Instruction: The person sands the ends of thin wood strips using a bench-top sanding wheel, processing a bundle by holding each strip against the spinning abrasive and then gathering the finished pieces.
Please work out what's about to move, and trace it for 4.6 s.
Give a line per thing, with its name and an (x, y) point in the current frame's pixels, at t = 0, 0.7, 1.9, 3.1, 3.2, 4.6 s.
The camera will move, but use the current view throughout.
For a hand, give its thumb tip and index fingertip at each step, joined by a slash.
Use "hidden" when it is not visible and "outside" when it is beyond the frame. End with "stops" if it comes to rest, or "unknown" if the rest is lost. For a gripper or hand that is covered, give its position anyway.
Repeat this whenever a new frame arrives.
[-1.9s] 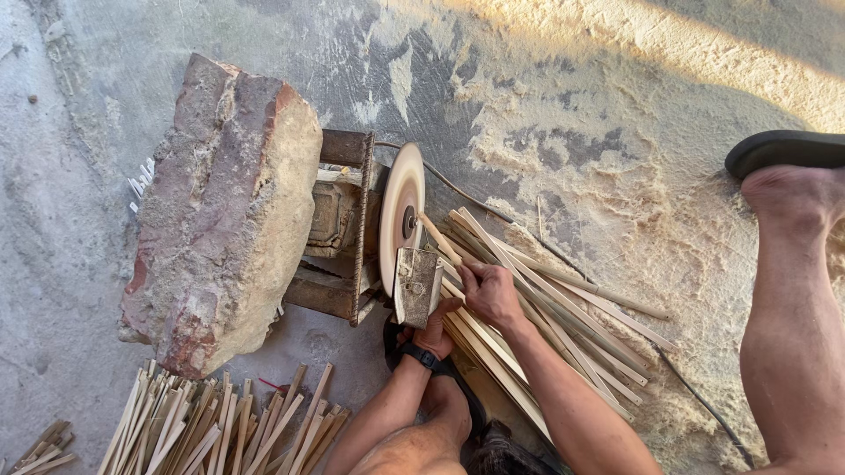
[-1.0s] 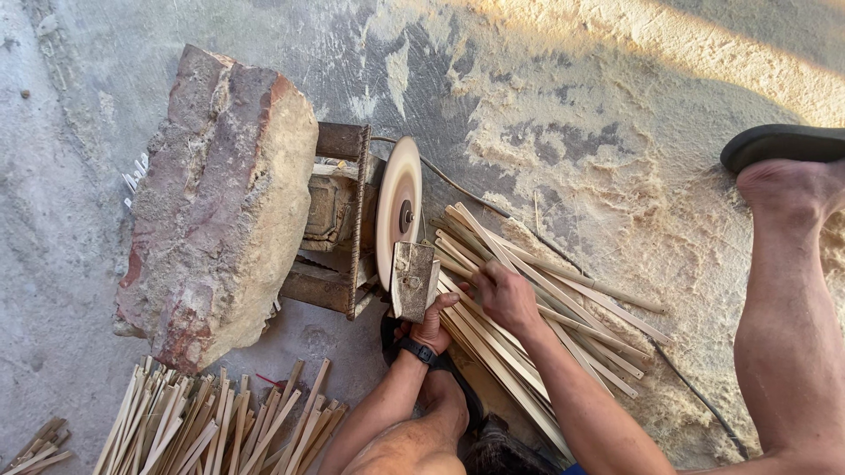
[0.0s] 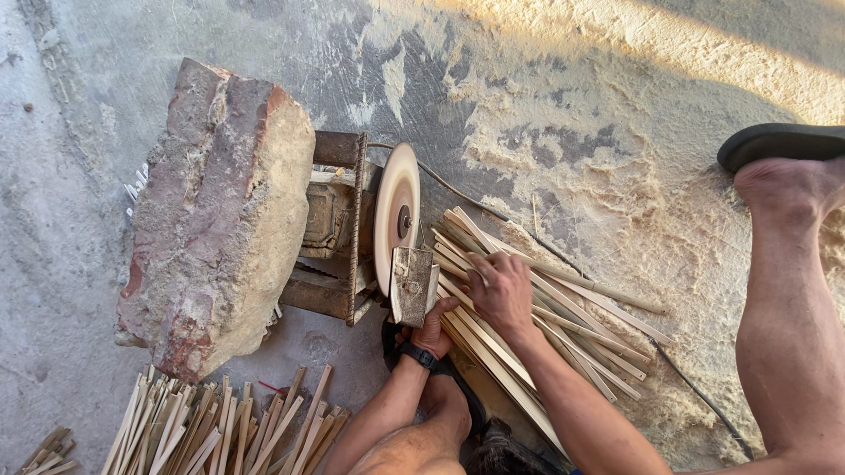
right hand: (470, 270)/(471, 254) (460, 268)/(457, 262) (470, 274)/(472, 270) (479, 308)/(478, 307) (482, 305)/(480, 301) (475, 294)/(476, 290)

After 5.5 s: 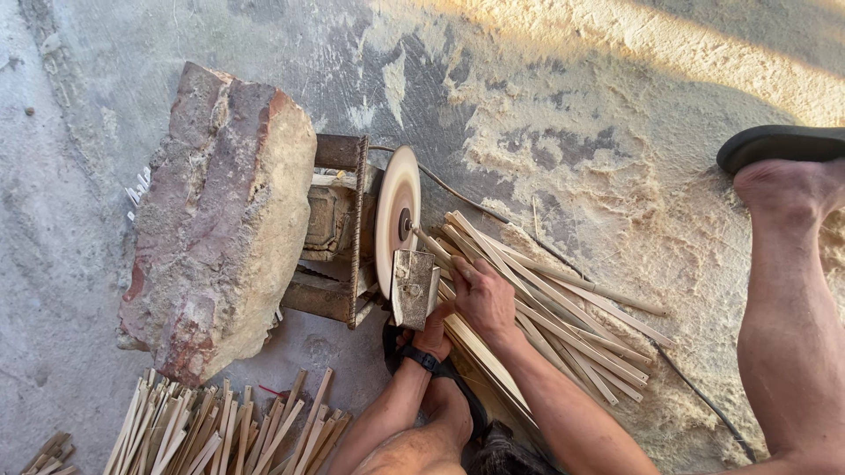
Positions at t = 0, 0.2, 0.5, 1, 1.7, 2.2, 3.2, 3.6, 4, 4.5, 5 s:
thin wood strip: hidden hidden (517, 350) (504, 318) (507, 316) hidden hidden hidden hidden hidden hidden
right hand: (453, 273)/(455, 260) (464, 290)/(472, 270) (474, 314)/(477, 307) (453, 268)/(453, 262) (449, 271)/(454, 263) (473, 286)/(471, 278) (465, 298)/(474, 284) (473, 281)/(471, 273) (451, 274)/(452, 265) (463, 281)/(466, 266) (453, 275)/(450, 268)

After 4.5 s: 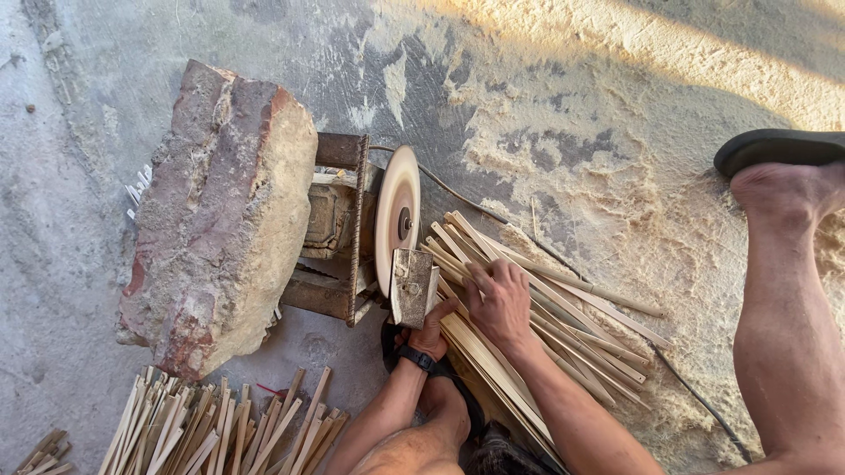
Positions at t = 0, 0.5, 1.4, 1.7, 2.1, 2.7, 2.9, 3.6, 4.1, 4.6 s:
thin wood strip: hidden hidden hidden hidden hidden hidden (519, 344) (528, 321) hidden hidden
thin wood strip: hidden hidden hidden hidden hidden hidden hidden hidden (518, 344) (506, 320)
right hand: (466, 279)/(470, 264) (456, 273)/(453, 266) (470, 296)/(480, 279) (483, 285)/(480, 281) (461, 278)/(456, 273) (472, 281)/(479, 264) (474, 311)/(476, 308) (463, 271)/(467, 260) (469, 304)/(475, 299) (456, 271)/(454, 259)

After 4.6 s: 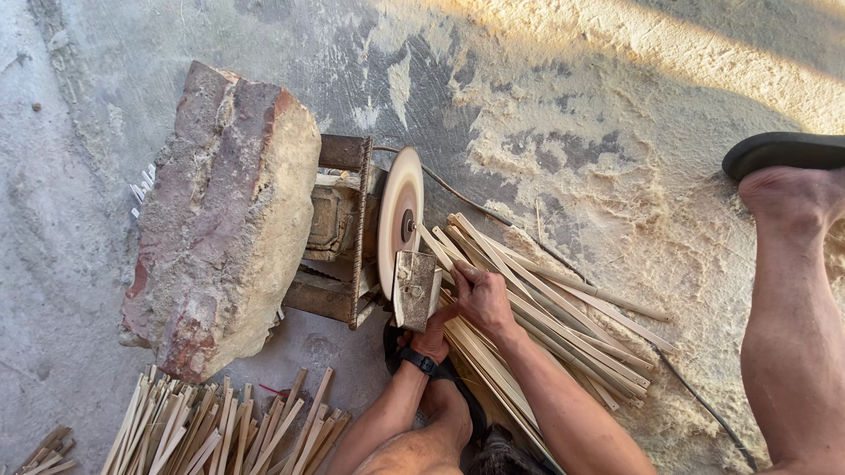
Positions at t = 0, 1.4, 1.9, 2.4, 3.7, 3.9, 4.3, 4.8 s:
thin wood strip: hidden hidden hidden hidden (520, 345) (523, 328) (500, 328) (526, 337)
right hand: (454, 274)/(452, 262) (452, 276)/(455, 266) (467, 285)/(477, 271) (458, 274)/(457, 263) (476, 314)/(477, 299) (482, 286)/(480, 283) (447, 276)/(443, 272) (451, 277)/(453, 263)

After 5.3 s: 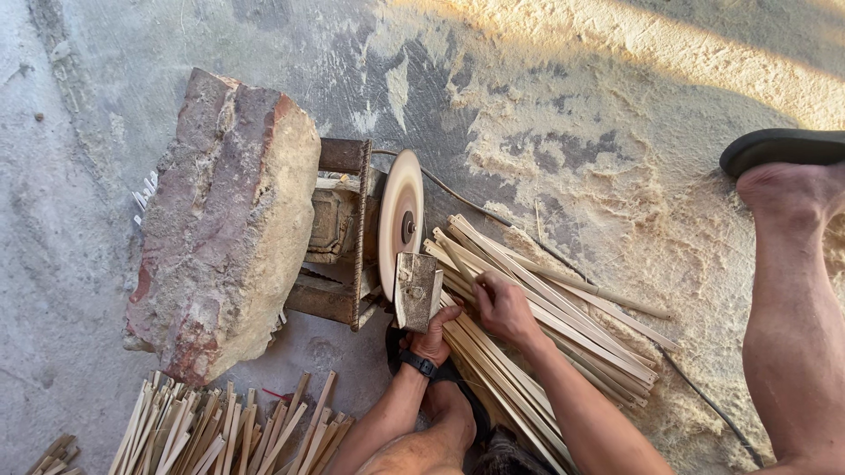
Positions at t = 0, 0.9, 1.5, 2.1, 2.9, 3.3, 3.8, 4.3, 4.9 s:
thin wood strip: hidden hidden (503, 329) (529, 333) hidden hidden hidden hidden hidden
thin wood strip: hidden hidden hidden hidden (509, 330) (534, 335) hidden hidden hidden
thin wood strip: hidden hidden hidden hidden hidden hidden (524, 349) (504, 327) (506, 324)
left hand: (456, 312)/(454, 302) (456, 314)/(439, 291) (456, 317)/(450, 301) (459, 310)/(451, 302) (461, 315)/(452, 299) (458, 314)/(443, 297) (456, 312)/(448, 287) (456, 313)/(449, 295) (452, 315)/(442, 296)
right hand: (480, 290)/(478, 290) (458, 278)/(462, 262) (456, 282)/(453, 275) (454, 281)/(457, 267) (453, 281)/(452, 271) (455, 278)/(457, 263) (477, 314)/(478, 308) (460, 287)/(456, 277) (455, 279)/(454, 262)

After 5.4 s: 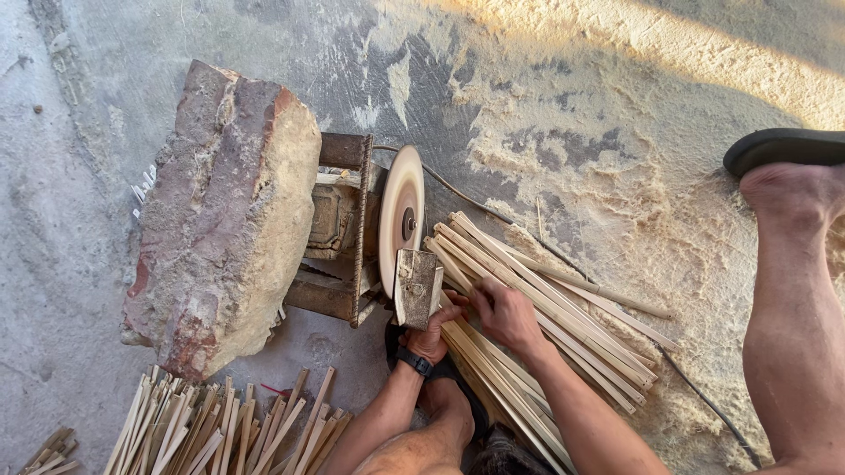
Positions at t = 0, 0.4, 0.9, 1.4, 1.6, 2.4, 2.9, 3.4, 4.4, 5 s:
thin wood strip: (515, 332) (503, 316) (505, 322) hidden hidden hidden hidden hidden hidden hidden
thin wood strip: hidden hidden hidden (508, 344) (506, 328) (522, 324) hidden hidden hidden hidden
thin wood strip: hidden hidden hidden hidden hidden hidden hidden hidden (516, 347) (501, 326)
left hand: (458, 312)/(454, 296) (456, 314)/(440, 292) (455, 314)/(440, 291) (454, 311)/(446, 300) (453, 317)/(451, 299) (458, 315)/(443, 287) (456, 306)/(451, 291) (455, 313)/(445, 291) (452, 307)/(447, 292) (453, 306)/(436, 282)
right hand: (476, 295)/(479, 294) (461, 277)/(458, 262) (458, 280)/(454, 259) (470, 298)/(467, 298) (453, 277)/(448, 268) (464, 289)/(472, 270) (475, 290)/(474, 283) (456, 276)/(456, 265) (478, 313)/(492, 306) (450, 273)/(447, 270)

